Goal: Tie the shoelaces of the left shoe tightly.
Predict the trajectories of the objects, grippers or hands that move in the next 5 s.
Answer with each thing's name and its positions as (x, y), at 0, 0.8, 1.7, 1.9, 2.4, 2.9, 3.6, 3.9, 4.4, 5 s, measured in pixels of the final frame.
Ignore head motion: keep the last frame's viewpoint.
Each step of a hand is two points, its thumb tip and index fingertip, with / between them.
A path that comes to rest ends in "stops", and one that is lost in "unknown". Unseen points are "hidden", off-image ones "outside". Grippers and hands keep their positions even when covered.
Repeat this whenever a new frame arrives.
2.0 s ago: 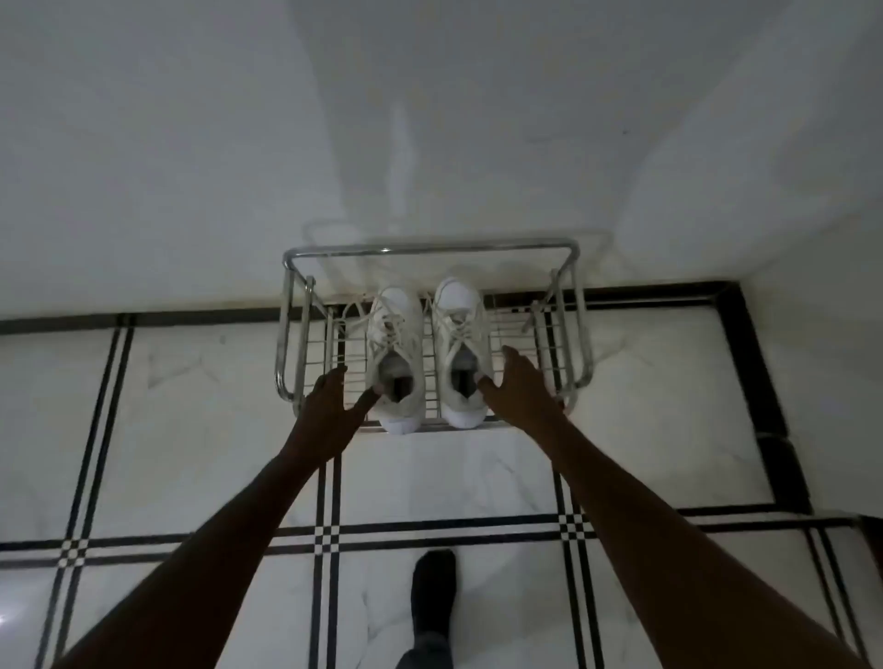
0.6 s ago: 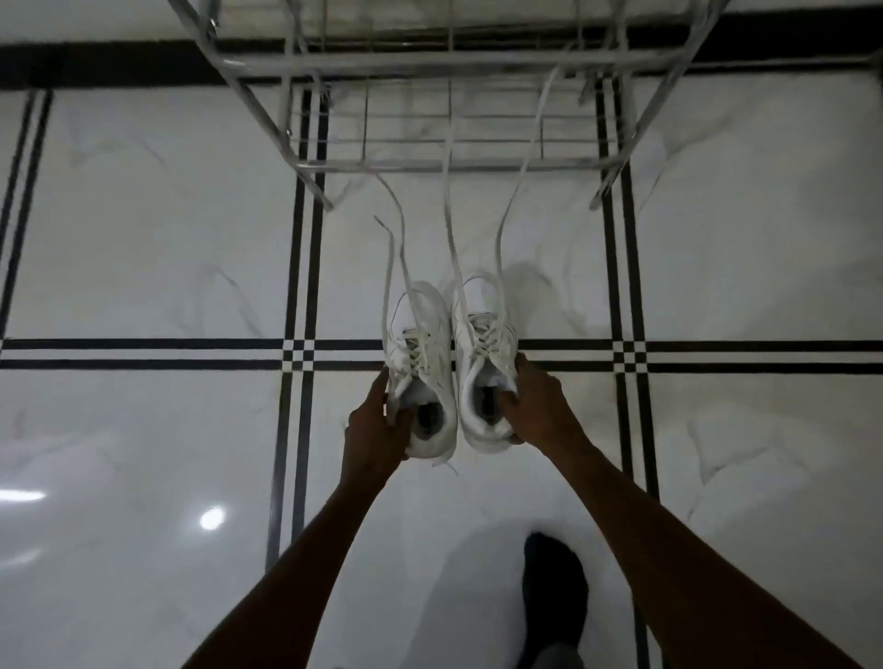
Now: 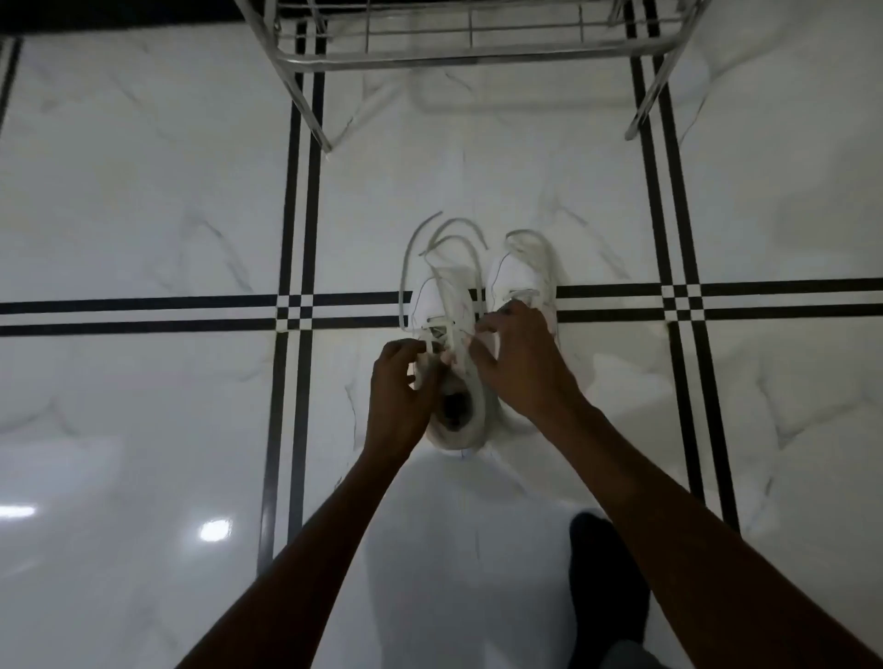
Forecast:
white left sneaker: (448, 361) (437, 366) (425, 388) (429, 386) (431, 382) (429, 384) (435, 371) (421, 381) (416, 378) (419, 372)
left hand: (443, 357)/(433, 348) (407, 344)/(402, 355) (386, 290)/(409, 313) (396, 302)/(425, 337) (410, 306)/(422, 327) (379, 311)/(378, 323) (406, 366)/(408, 358) (383, 368)/(388, 363) (366, 387)/(380, 388) (360, 378)/(379, 374)
right hand: (472, 343)/(480, 326) (458, 336)/(464, 336) (388, 343)/(395, 364) (409, 341)/(423, 355) (436, 344)/(438, 339) (425, 319)/(434, 313) (462, 359)/(450, 357) (437, 347)/(439, 353) (448, 364)/(455, 369) (452, 367)/(459, 373)

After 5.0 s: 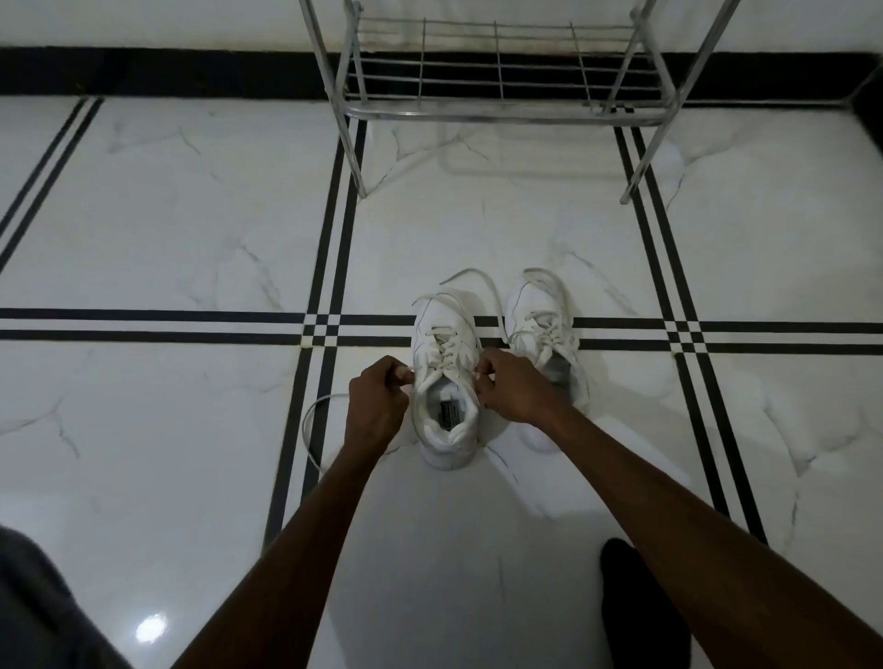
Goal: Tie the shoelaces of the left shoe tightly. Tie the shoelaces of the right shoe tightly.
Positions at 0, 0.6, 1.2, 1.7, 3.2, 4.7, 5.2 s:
white left sneaker: (446, 381) (440, 384) (443, 382) (442, 383) (444, 379) (435, 377) (410, 359)
left hand: (387, 385)/(406, 382) (396, 312)/(415, 333) (424, 321)/(440, 304) (427, 326)/(417, 317) (356, 395)/(370, 381) (401, 363)/(405, 373) (374, 319)/(367, 315)
right hand: (480, 375)/(487, 380) (460, 297)/(445, 317) (447, 322)/(448, 321) (439, 315)/(436, 319) (512, 354)/(542, 335) (460, 357)/(470, 360) (471, 331)/(460, 327)

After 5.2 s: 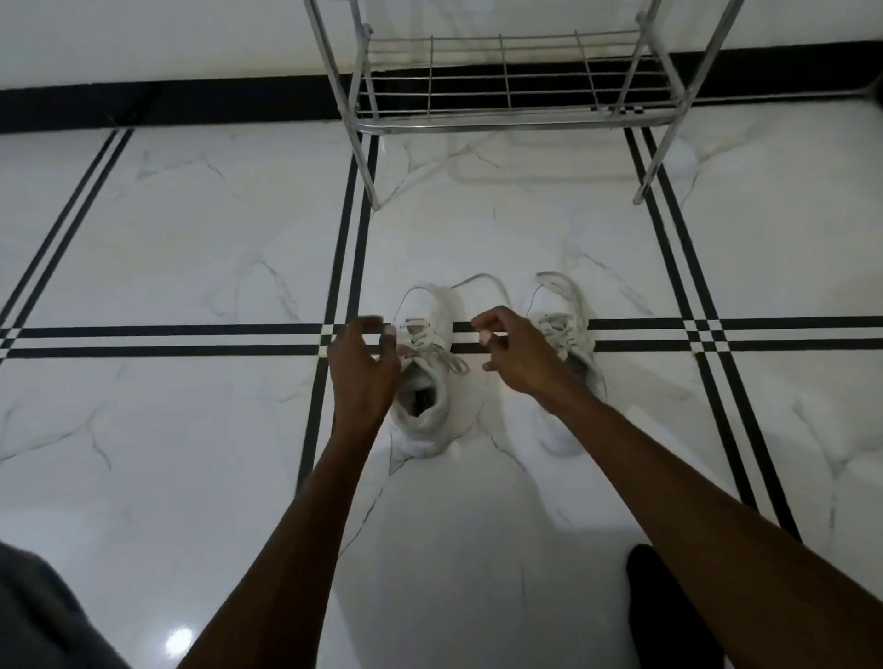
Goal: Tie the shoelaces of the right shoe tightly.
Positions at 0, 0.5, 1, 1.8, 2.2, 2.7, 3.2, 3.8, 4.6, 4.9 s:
white right sneaker: (564, 361) (569, 363) (557, 369) (542, 379) (549, 382) (555, 384) (547, 382) (537, 381) stops
left hand: (389, 326)/(383, 323) (569, 371)/(543, 349) (549, 350)/(539, 353) (512, 309)/(529, 320) (529, 281)/(540, 306) (545, 294)/(570, 322) (524, 292)/(537, 294) (410, 321)/(401, 324) (502, 352)/(505, 356) (477, 368)/(487, 358)
right hand: (486, 335)/(474, 332) (572, 349)/(583, 356) (561, 354)/(569, 351) (583, 307)/(571, 308) (523, 306)/(520, 325) (551, 315)/(550, 330) (560, 316)/(560, 304) (603, 336)/(604, 348) (562, 349)/(560, 349) (582, 376)/(573, 373)

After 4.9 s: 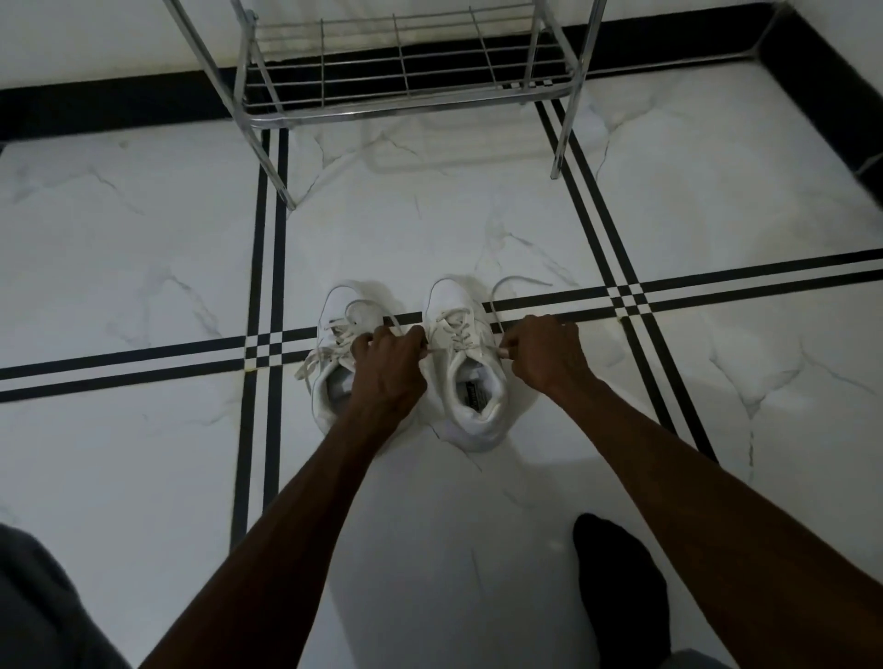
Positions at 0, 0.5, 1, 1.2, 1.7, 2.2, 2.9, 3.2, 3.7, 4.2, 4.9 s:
left hand: (406, 361)/(416, 350) (427, 362)/(429, 355) (413, 376)/(421, 357) (418, 358)/(421, 358) (427, 297)/(442, 318) (445, 312)/(454, 294) (440, 324)/(427, 302) (449, 319)/(446, 299) (452, 320)/(453, 314) (382, 364)/(397, 354) (428, 353)/(435, 343)
right hand: (512, 355)/(504, 354) (492, 343)/(489, 343) (497, 352)/(500, 360) (500, 347)/(503, 359) (479, 282)/(463, 299) (467, 310)/(477, 298) (465, 309)/(459, 303) (470, 329)/(469, 321) (469, 324)/(479, 315) (518, 335)/(527, 345) (487, 347)/(484, 343)

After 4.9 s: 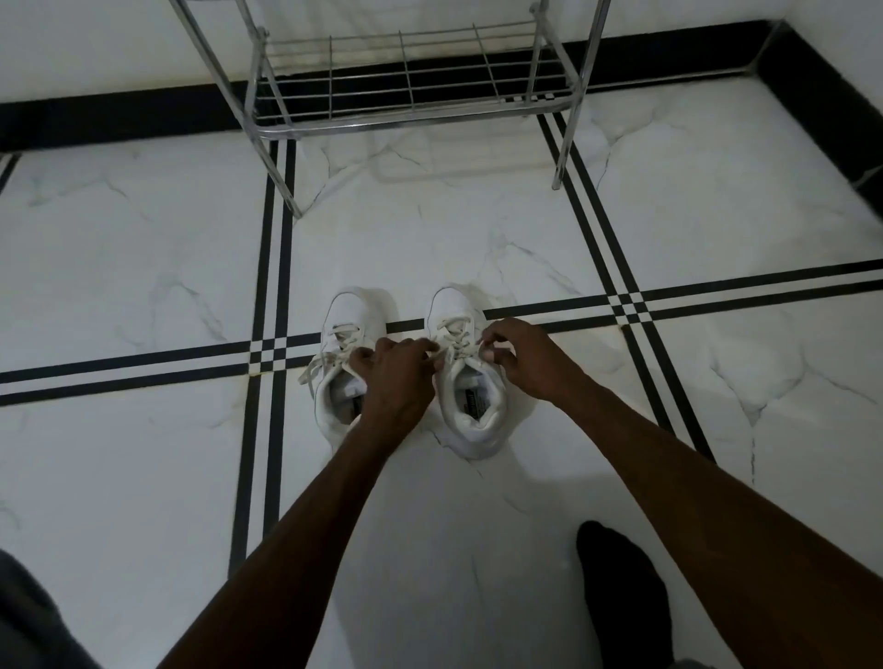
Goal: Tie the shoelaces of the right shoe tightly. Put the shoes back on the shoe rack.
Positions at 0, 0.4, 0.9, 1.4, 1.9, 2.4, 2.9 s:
white left sneaker: (346, 368) (346, 368) (346, 368) (360, 371) (374, 261) outside outside
white right sneaker: (466, 371) (467, 372) (467, 373) (442, 355) (453, 274) outside outside
left hand: (430, 359)/(437, 349) (391, 387)/(416, 372) (373, 327)/(346, 306) (364, 389)/(347, 363) (359, 320)/(344, 279) outside outside
right hand: (488, 353)/(486, 350) (514, 351)/(497, 343) (474, 381)/(494, 345) (446, 369)/(462, 360) (473, 298)/(481, 284) outside outside

